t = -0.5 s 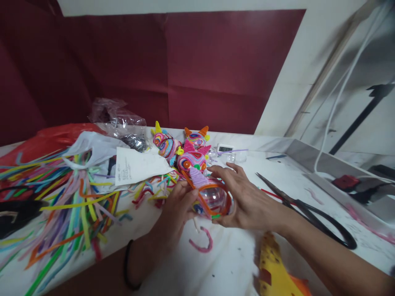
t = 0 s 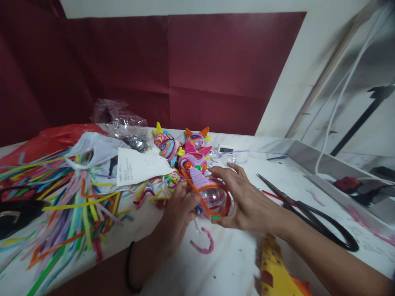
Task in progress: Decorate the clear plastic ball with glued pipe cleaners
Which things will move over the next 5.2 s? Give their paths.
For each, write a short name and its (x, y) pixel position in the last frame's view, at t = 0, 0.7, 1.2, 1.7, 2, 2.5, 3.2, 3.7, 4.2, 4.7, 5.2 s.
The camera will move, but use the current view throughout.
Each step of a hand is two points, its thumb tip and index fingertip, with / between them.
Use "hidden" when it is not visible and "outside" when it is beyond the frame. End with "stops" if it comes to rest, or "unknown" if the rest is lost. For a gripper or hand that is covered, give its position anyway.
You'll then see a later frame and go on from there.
clear plastic ball decorated with pipe cleaners: (212, 198) (208, 198) (206, 197) (204, 199) (203, 199) (203, 198) (202, 196) (206, 202) (208, 204) (210, 207) (211, 209)
large black-handled scissors: (297, 206) (297, 206) (297, 206) (297, 206) (297, 206) (297, 206) (301, 195) (337, 227) (275, 245) (289, 248) (293, 246)
short orange pipe cleaner piece: (187, 178) (184, 177) (183, 174) (182, 174) (182, 177) (184, 177) (186, 176) (189, 179) (191, 180) (197, 181) (203, 184)
left hand: (202, 193)/(199, 183) (199, 191)/(197, 178) (196, 191)/(194, 178) stops
right hand: (213, 216)/(208, 174) (207, 215)/(207, 175) (205, 214)/(207, 175) (199, 217)/(202, 175) (201, 223)/(202, 170) (320, 210)/(315, 212) (323, 215)/(319, 199) (362, 266)/(326, 220) (308, 273)/(272, 230) (312, 274)/(286, 234) (318, 265)/(284, 230)

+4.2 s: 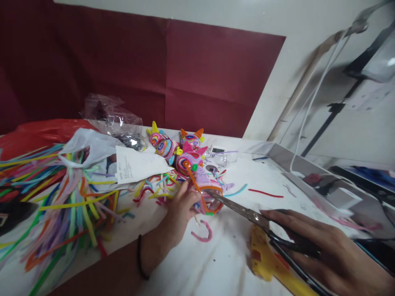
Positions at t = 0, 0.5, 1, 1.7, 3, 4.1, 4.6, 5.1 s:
clear plastic ball decorated with pipe cleaners: (208, 197) (211, 200) (211, 202) (212, 204) (217, 210) (214, 208) stops
large black-handled scissors: (267, 224) (276, 225) (278, 224) (279, 223) (275, 217) (271, 218) (273, 220) (271, 222)
short orange pipe cleaner piece: (192, 177) (198, 177) (203, 180) (206, 181) (208, 184) (197, 189) stops
left hand: (201, 193)/(201, 180) (206, 197)/(203, 179) (209, 202)/(203, 179) (210, 205)/(204, 180) (214, 208)/(210, 186) (208, 204)/(207, 194) (210, 205)/(208, 189) (209, 206)/(207, 185)
right hand: (289, 244)/(263, 215) (291, 245)/(273, 217) (295, 239)/(271, 214) (298, 236)/(271, 212) (292, 229)/(271, 208) (290, 231)/(263, 209) (293, 233)/(263, 210) (292, 232)/(264, 214)

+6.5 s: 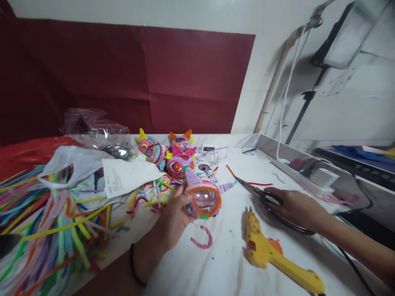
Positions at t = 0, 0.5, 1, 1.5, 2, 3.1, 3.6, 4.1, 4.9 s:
clear plastic ball decorated with pipe cleaners: (203, 200) (198, 192) (194, 185) (193, 184) (201, 191) (209, 193) stops
large black-handled scissors: (262, 196) (264, 199) (268, 199) (268, 199) (268, 199) (268, 199) (268, 199) (268, 199) (267, 185)
short orange pipe cleaner piece: (231, 171) (231, 170) (232, 169) (232, 169) (232, 169) (232, 169) (232, 169) (232, 169) (244, 161)
left hand: (192, 193)/(195, 179) (185, 185)/(195, 181) (194, 194)/(186, 173) (196, 194)/(186, 194) (202, 198)/(200, 186) (195, 189)/(194, 187) (197, 192)/(195, 190) (197, 192)/(193, 187) (204, 199)/(195, 188)
right hand: (270, 197)/(265, 194) (266, 199)/(263, 197) (249, 227)/(237, 211) (257, 256)/(250, 230) (214, 219)/(218, 186) (218, 211)/(216, 194) (217, 211)/(216, 193) (276, 180)/(266, 177) (278, 193)/(273, 191)

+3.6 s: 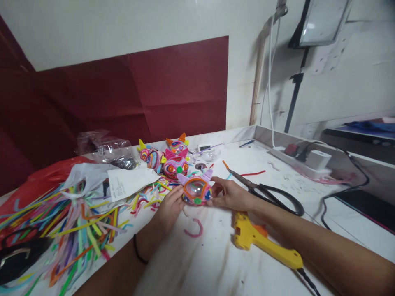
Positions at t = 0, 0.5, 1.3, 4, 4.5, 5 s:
clear plastic ball decorated with pipe cleaners: (196, 190) (195, 190) (195, 190) (196, 202) stops
large black-handled scissors: (259, 188) (259, 188) (259, 176) stops
light blue pipe cleaner: (229, 176) (229, 176) (229, 176) (229, 176) (221, 174) (195, 160)
short orange pipe cleaner piece: (226, 165) (226, 165) (236, 156) stops
left hand: (185, 189)/(185, 187) (186, 190)/(183, 185) (191, 194)/(185, 187) (179, 215)/(177, 218) unknown
right hand: (207, 205)/(207, 189) (249, 169)/(243, 168) (269, 182)/(266, 181) (236, 175)/(229, 179) (229, 174)/(227, 180) (226, 174)/(218, 183)

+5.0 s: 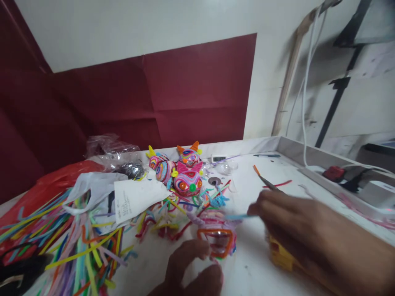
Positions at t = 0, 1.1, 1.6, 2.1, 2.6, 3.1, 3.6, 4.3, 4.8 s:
clear plastic ball decorated with pipe cleaners: (216, 238) (216, 238) (216, 238) (216, 238) (216, 238) (216, 238) (217, 235) (219, 235) (220, 230)
light blue pipe cleaner: (241, 217) (256, 288) outside outside outside (256, 280) (254, 249) (239, 239) (236, 246)
yellow hot glue gun: (285, 255) (295, 257) (301, 255) (307, 254) stops
left hand: (205, 265)/(216, 264) (212, 255)/(217, 255) (218, 282)/(234, 273) outside (198, 241)/(203, 253) (200, 246)/(194, 223) (212, 251)/(201, 225) (215, 250)/(205, 224) (216, 245)/(206, 219)
right hand: (268, 219)/(255, 230) (306, 294)/(291, 273) unknown

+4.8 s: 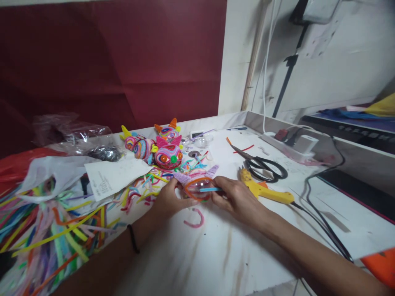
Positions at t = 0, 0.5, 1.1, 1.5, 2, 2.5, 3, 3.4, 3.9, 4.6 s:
clear plastic ball decorated with pipe cleaners: (199, 187) (199, 182) (197, 179) (196, 180) (191, 179) (186, 184) (188, 185) (187, 186) (190, 188) hidden
light blue pipe cleaner: (210, 190) (227, 182) (224, 183) (225, 185) (219, 187) (207, 173) (188, 189) (186, 192) (187, 190) (192, 218)
left hand: (196, 200)/(187, 184) (198, 192)/(190, 179) (197, 188)/(190, 173) (193, 185)/(187, 174) (187, 184)/(177, 172) (188, 191)/(179, 172) (194, 198)/(184, 180) (195, 200)/(183, 179) (183, 189)/(181, 176) unknown
right hand: (213, 194)/(213, 198) (224, 185)/(218, 186) (215, 185)/(209, 190) (213, 184)/(210, 198) (209, 187)/(208, 201) (216, 176)/(204, 176) (198, 196)/(189, 194) (199, 199)/(190, 194) (202, 196)/(192, 193) (203, 214)/(195, 223)

